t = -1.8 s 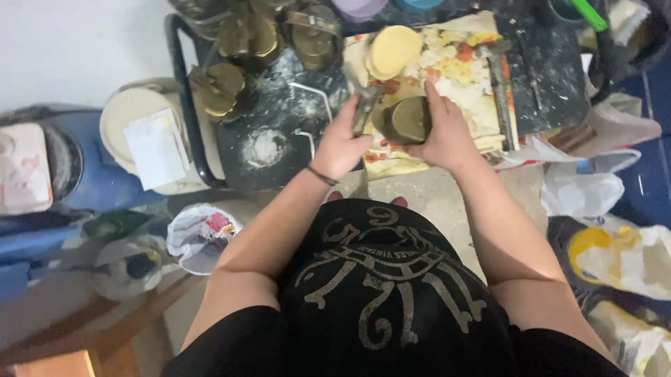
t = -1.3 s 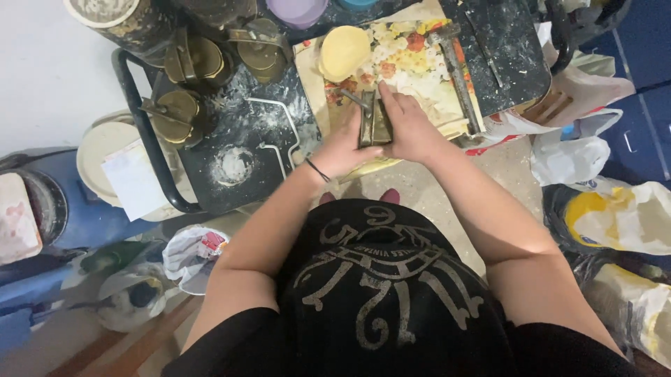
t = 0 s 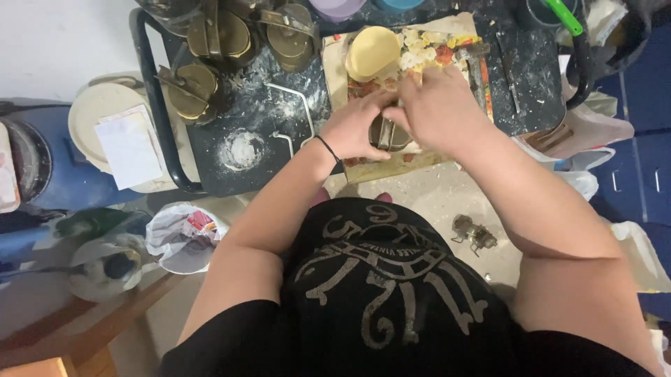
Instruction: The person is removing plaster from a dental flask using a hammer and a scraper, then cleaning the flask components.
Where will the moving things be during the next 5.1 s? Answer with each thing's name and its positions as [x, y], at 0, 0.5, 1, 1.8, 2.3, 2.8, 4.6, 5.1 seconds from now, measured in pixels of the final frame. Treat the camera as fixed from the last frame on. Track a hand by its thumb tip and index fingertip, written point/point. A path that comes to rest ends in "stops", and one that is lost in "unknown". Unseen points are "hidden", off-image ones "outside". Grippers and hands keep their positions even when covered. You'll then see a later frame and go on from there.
brass dental flask with clamp: [388, 133] [388, 135] [384, 135] [391, 219] [367, 230] [326, 180] hidden [329, 202]
left hand: [391, 159]/[400, 97] [395, 161]/[390, 117] [389, 160]/[396, 105] [408, 224]/[378, 180] [380, 240]/[357, 203] [336, 201]/[315, 184] [342, 236]/[337, 224] [342, 235]/[339, 228]
right hand: [379, 116]/[407, 97] [379, 123]/[387, 108] [380, 150]/[382, 124] [374, 209]/[398, 204] [354, 228]/[371, 221] [334, 166]/[334, 167] [383, 227]/[392, 222] [331, 194]/[340, 199]

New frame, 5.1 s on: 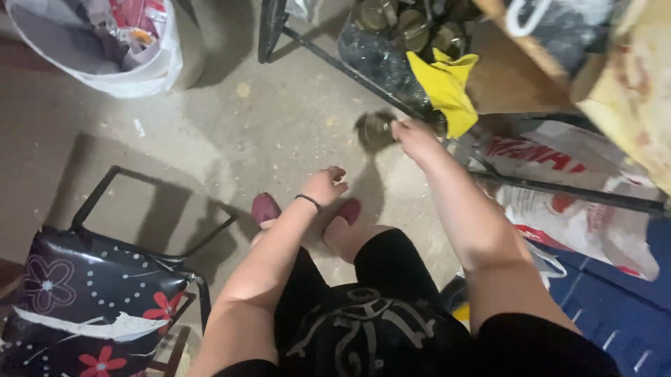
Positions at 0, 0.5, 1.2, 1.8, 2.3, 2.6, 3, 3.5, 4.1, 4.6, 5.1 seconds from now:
brass dental flask with clamp: [375, 130] [363, 44] hidden hidden hidden hidden hidden hidden hidden hidden hidden
left hand: [346, 184]/[342, 173] [347, 177]/[342, 167] [630, 215]/[612, 197] outside outside outside outside outside outside outside outside
right hand: [391, 120]/[391, 136] [361, 58]/[373, 53] outside outside outside outside outside outside outside outside outside

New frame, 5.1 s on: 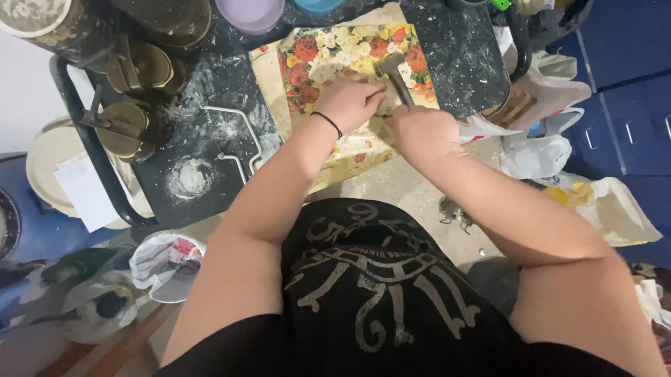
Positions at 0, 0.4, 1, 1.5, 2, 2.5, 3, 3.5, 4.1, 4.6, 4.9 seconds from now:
yellow plaster mold with denture: [365, 115] [325, 87] [307, 108] [329, 110] [337, 108] [348, 96] [347, 92] stops
yellow plaster mold half: hidden [358, 124] [347, 131] [535, 110] hidden hidden hidden hidden hidden hidden hidden
scraper knife: [385, 116] [403, 134] [446, 88] [446, 88] [446, 88] [433, 77] [386, 115] [379, 107] [363, 103] [373, 108] [373, 114]
left hand: [381, 96]/[382, 96] [330, 71]/[343, 64] [278, 88]/[311, 75] [306, 91]/[336, 89] [334, 101]/[334, 87] [346, 82]/[343, 80] [342, 72]/[339, 65] [346, 75]/[341, 65] [340, 79]/[341, 65] [343, 74]/[340, 65] [341, 74]/[340, 65]
right hand: [400, 139]/[408, 131] [406, 122]/[409, 132] [340, 153]/[337, 105] [556, 95]/[543, 104] [544, 102]/[540, 105] [446, 91]/[451, 85] [390, 117]/[408, 132] [404, 114]/[407, 115] [400, 112]/[398, 119] [398, 117]/[397, 113] [392, 126]/[394, 123]

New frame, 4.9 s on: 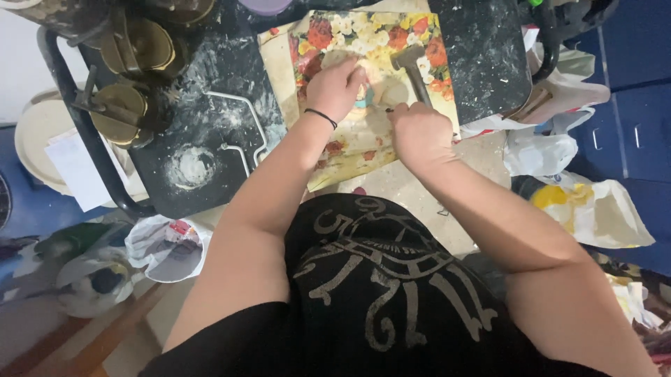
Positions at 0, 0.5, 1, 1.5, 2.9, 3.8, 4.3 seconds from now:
scraper knife: [388, 110] [384, 121] [395, 114] [386, 105] [389, 109] [374, 105] [393, 123]
left hand: [359, 66]/[356, 54] [353, 66]/[352, 55] [365, 80]/[360, 60] [358, 72]/[358, 66] [354, 68]/[361, 68] [349, 68]/[350, 73] [351, 83]/[348, 72]
right hand: [407, 125]/[409, 122] [396, 116]/[386, 123] [399, 117]/[415, 125] [418, 124]/[413, 115] [404, 122]/[407, 124] [375, 124]/[373, 124] [400, 128]/[393, 127]

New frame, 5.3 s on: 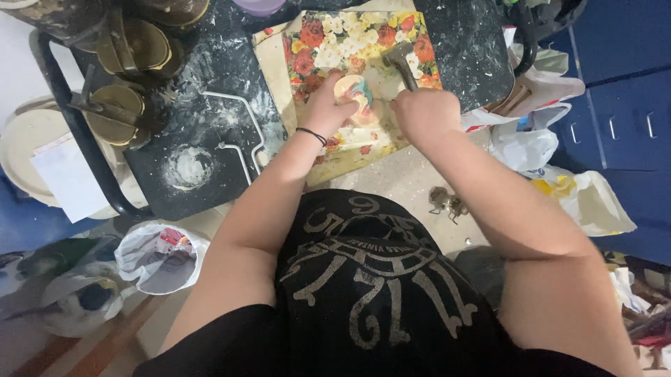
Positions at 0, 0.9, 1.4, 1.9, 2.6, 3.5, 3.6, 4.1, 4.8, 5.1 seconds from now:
scraper knife: [389, 101] [385, 100] [386, 99] [384, 102] [393, 115] [380, 109] [380, 111] [378, 107] [373, 100] [375, 102]
left hand: [356, 103]/[344, 74] [356, 103]/[343, 74] [354, 103]/[342, 73] [353, 103]/[341, 73] [352, 106]/[335, 80] [352, 107]/[336, 87] [353, 104]/[331, 82] stops
right hand: [425, 115]/[415, 115] [410, 98]/[415, 108] [406, 97]/[412, 104] [409, 112]/[408, 108] [396, 115]/[401, 130] [399, 124]/[397, 128] [398, 127]/[395, 131] [398, 129]/[396, 118] [395, 130]/[392, 119] [383, 123]/[394, 120]

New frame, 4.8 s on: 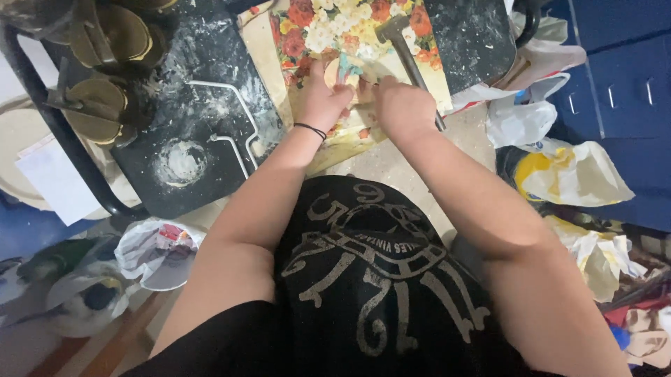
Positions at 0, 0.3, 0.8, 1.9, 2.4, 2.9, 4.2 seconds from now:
yellow plaster mold with denture: [347, 78] [347, 80] [357, 83] [583, 44] [593, 51] [380, 92] [337, 81]
scraper knife: [369, 84] [372, 86] [418, 55] [446, 69] [446, 69] [432, 85] [373, 90]
left hand: [346, 89]/[325, 66] [346, 88]/[323, 63] [358, 91]/[341, 60] [561, 99]/[550, 72] [568, 90]/[546, 44] [380, 98]/[364, 70] [336, 81]/[332, 52]
right hand: [394, 115]/[390, 103] [381, 108]/[392, 104] [431, 67]/[425, 53] [590, 56]/[602, 39] [610, 57]/[598, 53] [436, 102]/[441, 81] [384, 95]/[400, 105]

